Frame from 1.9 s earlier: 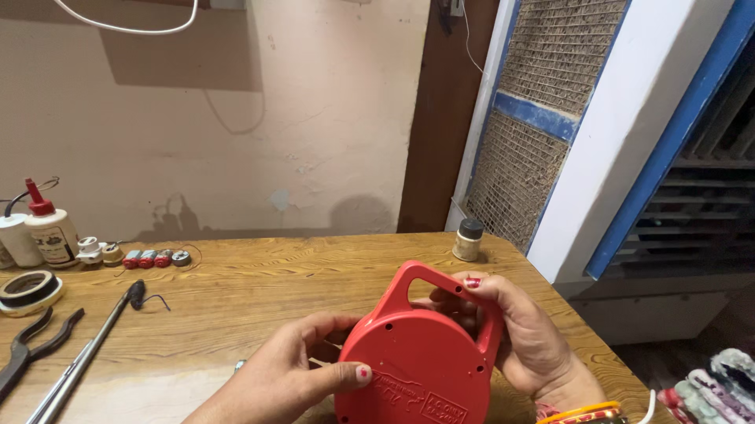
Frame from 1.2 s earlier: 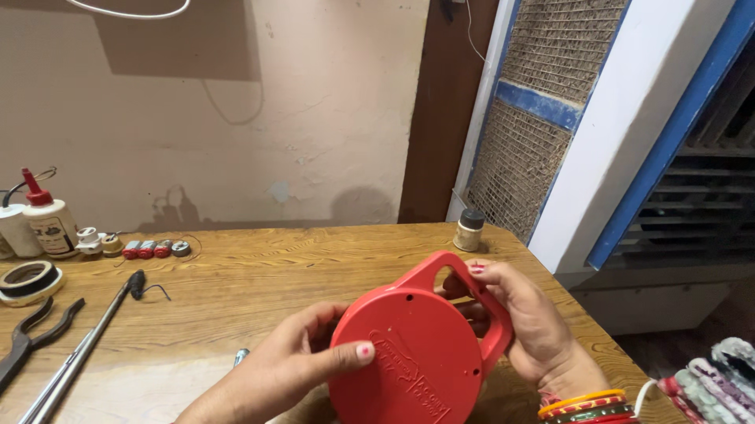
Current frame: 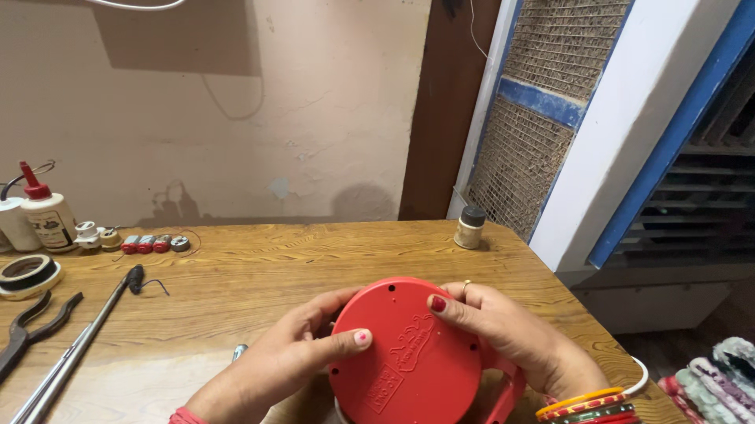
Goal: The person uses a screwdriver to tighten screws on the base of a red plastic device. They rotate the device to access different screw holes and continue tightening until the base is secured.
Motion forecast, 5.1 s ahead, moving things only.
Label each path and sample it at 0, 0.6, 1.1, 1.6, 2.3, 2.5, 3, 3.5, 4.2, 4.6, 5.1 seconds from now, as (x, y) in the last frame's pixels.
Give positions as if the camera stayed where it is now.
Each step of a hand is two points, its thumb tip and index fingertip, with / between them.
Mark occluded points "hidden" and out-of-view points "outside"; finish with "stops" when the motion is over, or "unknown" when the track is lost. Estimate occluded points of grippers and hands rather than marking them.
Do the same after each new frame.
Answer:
red plastic extension cord reel: (406, 356) (412, 363) (410, 367) (419, 367) (420, 365) (423, 364) (421, 363) (424, 365) (408, 412) (398, 420) (401, 419)
small clear blue screwdriver: (239, 353) (239, 353) (237, 359) (280, 271) (318, 310) (316, 311) (331, 315) (355, 340) (365, 304) (360, 318) (354, 336)
left hand: (367, 333)/(374, 296) (265, 330)/(245, 339) (239, 362)/(222, 339) (279, 270)/(264, 251) (328, 319)/(319, 294) (327, 323)/(317, 300) (340, 329)/(329, 305) (375, 343)/(370, 316) (357, 313)/(370, 266) (355, 319)/(370, 268) (368, 303)/(364, 263)
right hand: (430, 294)/(421, 311) (427, 300)/(430, 319) (418, 303)/(417, 320) (411, 294)/(417, 313) (404, 303)/(407, 310) (406, 303)/(410, 311) (405, 302)/(406, 308) (404, 303)/(404, 312) (374, 345)/(374, 351) (367, 352)/(375, 351) (331, 389)/(367, 331)

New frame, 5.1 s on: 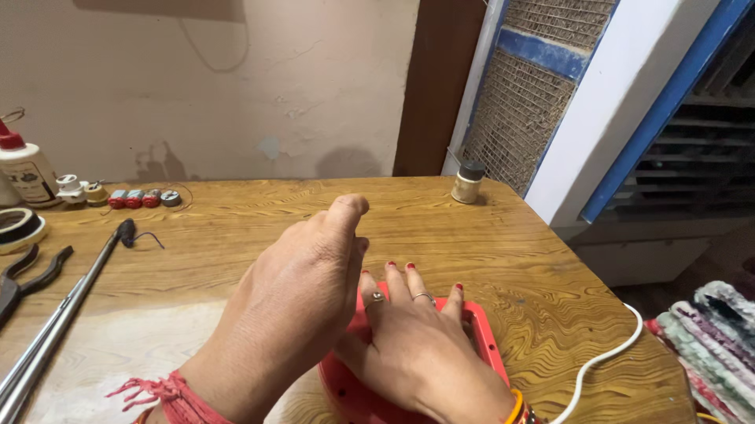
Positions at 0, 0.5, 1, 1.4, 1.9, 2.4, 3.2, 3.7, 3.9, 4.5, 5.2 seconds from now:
small clear blue screwdriver: (352, 271) (347, 287) (348, 279) (349, 274) (347, 283) (350, 277) (352, 272) (337, 260) (340, 264) (345, 260) (353, 248)
left hand: (363, 245)/(358, 206) (361, 227)/(355, 203) (376, 218)/(370, 208) (354, 250)/(336, 253) (361, 272)/(340, 250) (366, 270)/(346, 250) (360, 253)/(325, 254) (367, 227)/(337, 240) (327, 228)/(317, 236) (371, 227)/(318, 243) (374, 232)/(346, 219)
right hand: (326, 331)/(361, 279) (306, 362)/(365, 282) (311, 360)/(360, 289) (305, 362)/(357, 281) (303, 361)/(361, 278) (303, 363)/(363, 274) (306, 361)/(358, 285) (303, 359)/(355, 282) (303, 358)/(352, 277) (307, 360)/(356, 293) (298, 357)/(360, 271)

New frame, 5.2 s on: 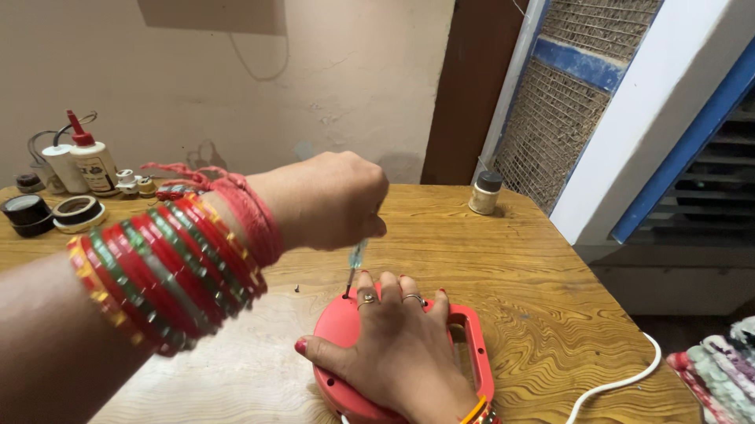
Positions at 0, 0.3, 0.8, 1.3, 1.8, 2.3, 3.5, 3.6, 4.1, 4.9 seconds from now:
small clear blue screwdriver: (357, 251) (351, 252) (357, 261) (349, 275) (376, 236) (345, 285) (348, 261) (350, 258) (345, 287) (347, 283)
left hand: (377, 236)/(353, 223) (382, 226)/(346, 220) (375, 237)/(377, 226) (394, 240)/(364, 226) (391, 246)/(395, 234) (392, 232)/(364, 218) (360, 233)/(353, 227) (365, 235)/(354, 236) (395, 229)/(359, 229) (402, 244)/(376, 228)
right hand: (299, 349)/(365, 273) (302, 348)/(366, 274) (301, 349)/(361, 274) (302, 350)/(360, 273) (302, 351)/(365, 295) (306, 351)/(358, 289) (299, 352)/(362, 280) (299, 352)/(361, 276) (298, 352)/(356, 280) (305, 350)/(364, 281)

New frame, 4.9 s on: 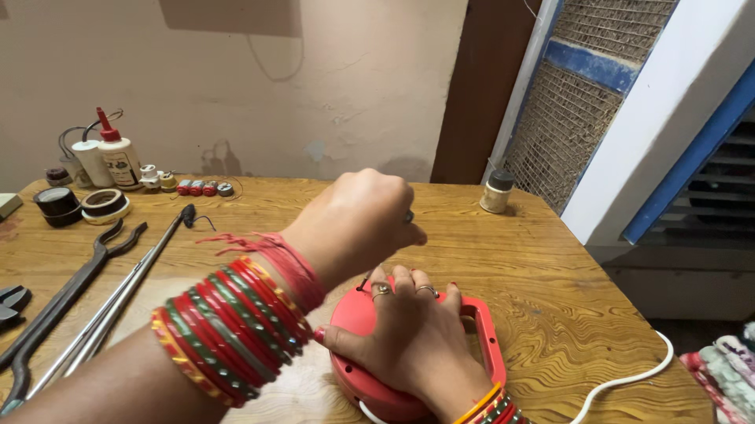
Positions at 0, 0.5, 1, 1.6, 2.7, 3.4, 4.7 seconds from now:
small clear blue screwdriver: (368, 273) (370, 267) (370, 259) (380, 247) (377, 248) (376, 244) (346, 198)
left hand: (422, 236)/(396, 221) (402, 226)/(410, 186) (408, 226)/(382, 213) (403, 228)/(390, 219) (417, 208)/(381, 198) (405, 224)/(381, 206) (349, 151)/(303, 182)
right hand: (326, 336)/(382, 273) (320, 333)/(376, 272) (322, 338)/(379, 268) (321, 334)/(382, 273) (327, 335)/(381, 275) (322, 334)/(379, 272) (334, 318)/(397, 272)

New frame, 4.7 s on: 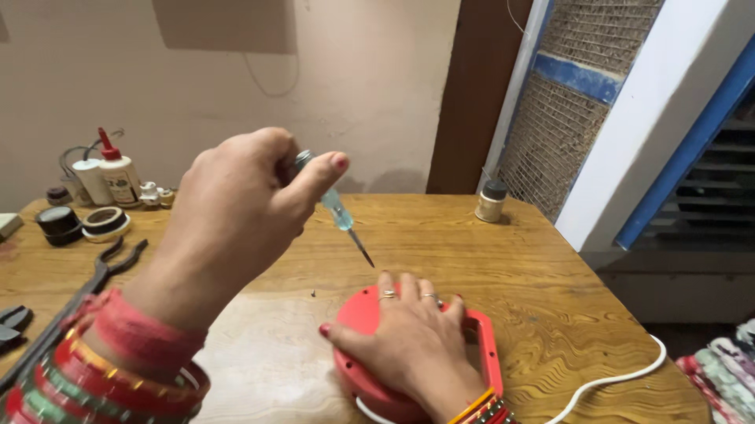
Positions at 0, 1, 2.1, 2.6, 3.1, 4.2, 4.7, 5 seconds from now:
red plastic extension cord reel: (403, 347) (405, 325) (380, 338) (383, 343) stops
small clear blue screwdriver: (337, 210) (279, 241) (278, 257) (302, 269) (309, 275) (334, 245) (325, 275) (324, 281)
left hand: (339, 163)/(293, 195) (263, 206)/(238, 246) (278, 219)/(265, 225) (312, 231)/(294, 224) (326, 241)/(305, 225) (338, 258)/(341, 225) (333, 247)/(339, 224) (336, 249)/(335, 230)
right hand: (328, 332)/(392, 282) (368, 340)/(437, 272) (321, 371)/(362, 281) (325, 368)/(366, 279) (325, 372)/(366, 282) (318, 370)/(363, 277) (315, 371)/(362, 285) (316, 371)/(360, 278)

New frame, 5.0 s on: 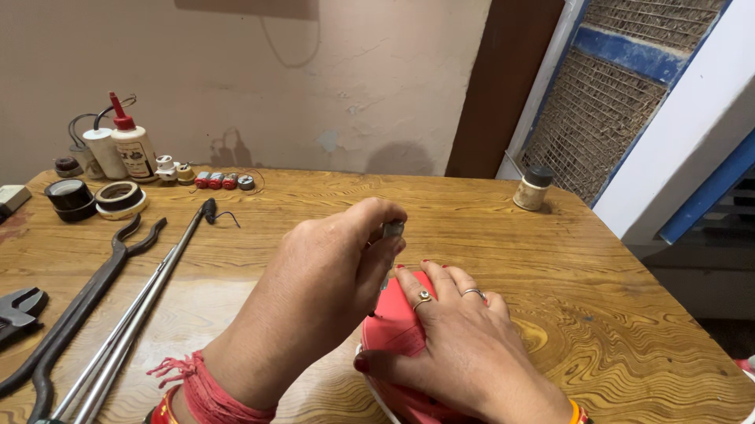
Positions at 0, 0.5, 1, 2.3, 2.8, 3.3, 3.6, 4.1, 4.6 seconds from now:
small clear blue screwdriver: (385, 273) (383, 232) (387, 270) (390, 240) (385, 275) (384, 236) (380, 273) (370, 269) (375, 285)
left hand: (399, 240)/(396, 218) (398, 236)/(393, 199) (399, 240)/(404, 216) (412, 242)/(383, 224) (398, 242)/(401, 217) (407, 240)/(398, 222) (393, 237)/(405, 209) (403, 234)/(380, 204) (396, 259)/(416, 238)

